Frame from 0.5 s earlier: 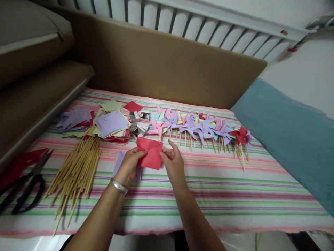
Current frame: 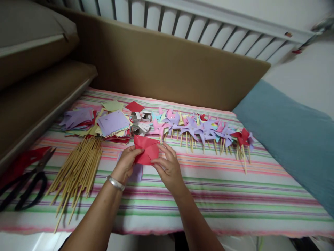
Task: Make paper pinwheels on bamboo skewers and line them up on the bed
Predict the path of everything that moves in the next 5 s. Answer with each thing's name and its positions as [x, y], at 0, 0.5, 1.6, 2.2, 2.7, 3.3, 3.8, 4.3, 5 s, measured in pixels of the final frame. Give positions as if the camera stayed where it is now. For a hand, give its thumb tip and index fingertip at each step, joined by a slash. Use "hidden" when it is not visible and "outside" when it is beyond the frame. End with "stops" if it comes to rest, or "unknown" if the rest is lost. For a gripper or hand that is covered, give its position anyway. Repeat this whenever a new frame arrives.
red paper pinwheel: [147, 150] [152, 153] [160, 165] [161, 158] [148, 153] [150, 155] [152, 159] [152, 160] [153, 157]
left hand: [146, 150]/[144, 149] [157, 156]/[156, 156] [160, 169]/[159, 167] [163, 159]/[163, 158] [149, 151]/[146, 151] [152, 155]/[151, 155] [157, 159]/[158, 156] [158, 161]/[158, 157] [153, 156]/[153, 154]
right hand: [155, 162]/[151, 162] [156, 158]/[156, 160] [162, 166]/[159, 148] [162, 156]/[167, 144] [164, 158]/[163, 146] [158, 162]/[156, 162] [158, 161]/[157, 162] [159, 161]/[158, 161] [165, 155]/[164, 152]

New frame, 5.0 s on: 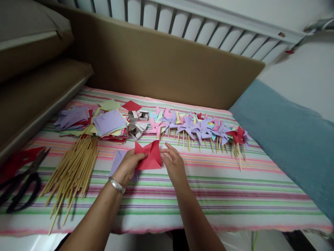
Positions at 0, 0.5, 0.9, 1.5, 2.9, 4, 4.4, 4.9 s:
red paper pinwheel: [149, 155] [157, 161] [160, 166] [159, 161] [162, 159] [160, 158] [158, 155] [149, 152]
left hand: [149, 155]/[150, 153] [159, 160]/[159, 156] [157, 157]/[159, 161] [158, 159]/[156, 159] [161, 159]/[155, 163] [157, 159]/[149, 163] [157, 156]/[146, 143] [149, 151]/[147, 150]
right hand: [162, 154]/[160, 151] [158, 158]/[161, 149] [159, 162]/[160, 148] [160, 160]/[161, 147] [162, 158]/[163, 145] [159, 159]/[161, 143] [159, 155]/[163, 143] [161, 153]/[163, 142]

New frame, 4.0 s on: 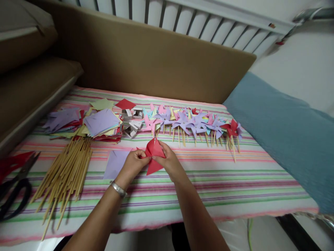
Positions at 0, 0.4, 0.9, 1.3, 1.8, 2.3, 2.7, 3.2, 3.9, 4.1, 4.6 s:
red paper pinwheel: [154, 155] [153, 152] [143, 150] [139, 149] [146, 154] [146, 154] [149, 158] [153, 161] [148, 154] [144, 151] [138, 150]
left hand: [152, 157]/[144, 161] [151, 153]/[141, 141] [143, 149]/[141, 148] [140, 148]/[138, 148] [149, 155]/[147, 155] [150, 155]/[150, 153] [151, 161]/[150, 159] [155, 167]/[153, 159] [150, 153]/[151, 153] [144, 151]/[143, 151] [139, 148]/[136, 150]
right hand: [154, 157]/[155, 140] [154, 153]/[157, 140] [155, 150]/[158, 139] [150, 158]/[146, 157] [149, 156]/[150, 156] [151, 155]/[151, 156] [156, 154]/[157, 142] [158, 165]/[152, 149] [152, 152]/[155, 142] [153, 151]/[156, 141] [152, 158]/[145, 154]

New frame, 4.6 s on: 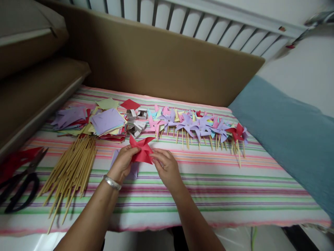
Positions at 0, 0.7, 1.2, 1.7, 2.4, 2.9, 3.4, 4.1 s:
red paper pinwheel: [142, 150] [143, 150] [143, 150] [144, 151] [149, 155] stops
left hand: [143, 149]/[140, 150] [144, 149]/[141, 148] [144, 150]/[141, 150] [144, 150]/[142, 149] [151, 157]/[150, 155] [153, 159]/[153, 156] [154, 157]/[154, 157] [153, 157]/[153, 159]
right hand: [156, 159]/[149, 154] [155, 162]/[148, 153] [153, 162]/[149, 153] [153, 161]/[149, 156] [155, 156]/[153, 157] [155, 157]/[155, 156] [154, 157]/[163, 144] [154, 158]/[166, 139]

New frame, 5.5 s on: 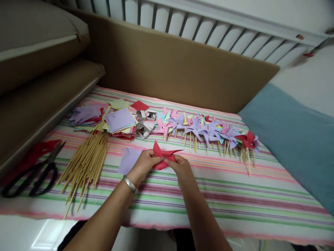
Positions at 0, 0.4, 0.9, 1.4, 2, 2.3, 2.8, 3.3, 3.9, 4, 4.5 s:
red paper pinwheel: [163, 156] [132, 133] [98, 125] [96, 124] [126, 134] [147, 140] [162, 150] [162, 151] [163, 152] stops
small metal pin: hidden hidden hidden hidden [151, 144] [163, 151] [165, 155] [164, 155] hidden hidden hidden
left hand: [167, 157]/[166, 156] [133, 135]/[132, 134] [100, 128]/[98, 125] [98, 128]/[95, 124] [126, 135]/[123, 132] [147, 141]/[145, 140] [163, 151]/[163, 149] [164, 151]/[164, 150] [165, 153]/[166, 152] [166, 153]/[166, 151] [167, 156]/[168, 153]
right hand: [164, 158]/[165, 159] [162, 149]/[160, 146] [141, 129]/[143, 129] [137, 129]/[141, 127] [151, 144]/[150, 145] [163, 151]/[165, 153] [168, 155]/[166, 156] [166, 155]/[164, 156] [166, 155]/[165, 155] [167, 155]/[166, 157] [167, 156]/[169, 158]

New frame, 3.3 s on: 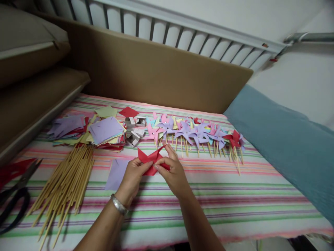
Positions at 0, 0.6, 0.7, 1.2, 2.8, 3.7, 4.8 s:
red paper pinwheel: [152, 161] [153, 162] [152, 162] [154, 164] [109, 144] outside hidden
left hand: [154, 161]/[155, 159] [155, 163]/[157, 161] [156, 163]/[157, 160] [157, 166]/[158, 163] [111, 145]/[109, 143] outside unknown
right hand: [157, 165]/[155, 166] [157, 165]/[156, 165] [157, 165]/[157, 166] [157, 166]/[160, 168] [129, 170]/[125, 169] [94, 163]/[93, 170] [38, 222]/[34, 240]

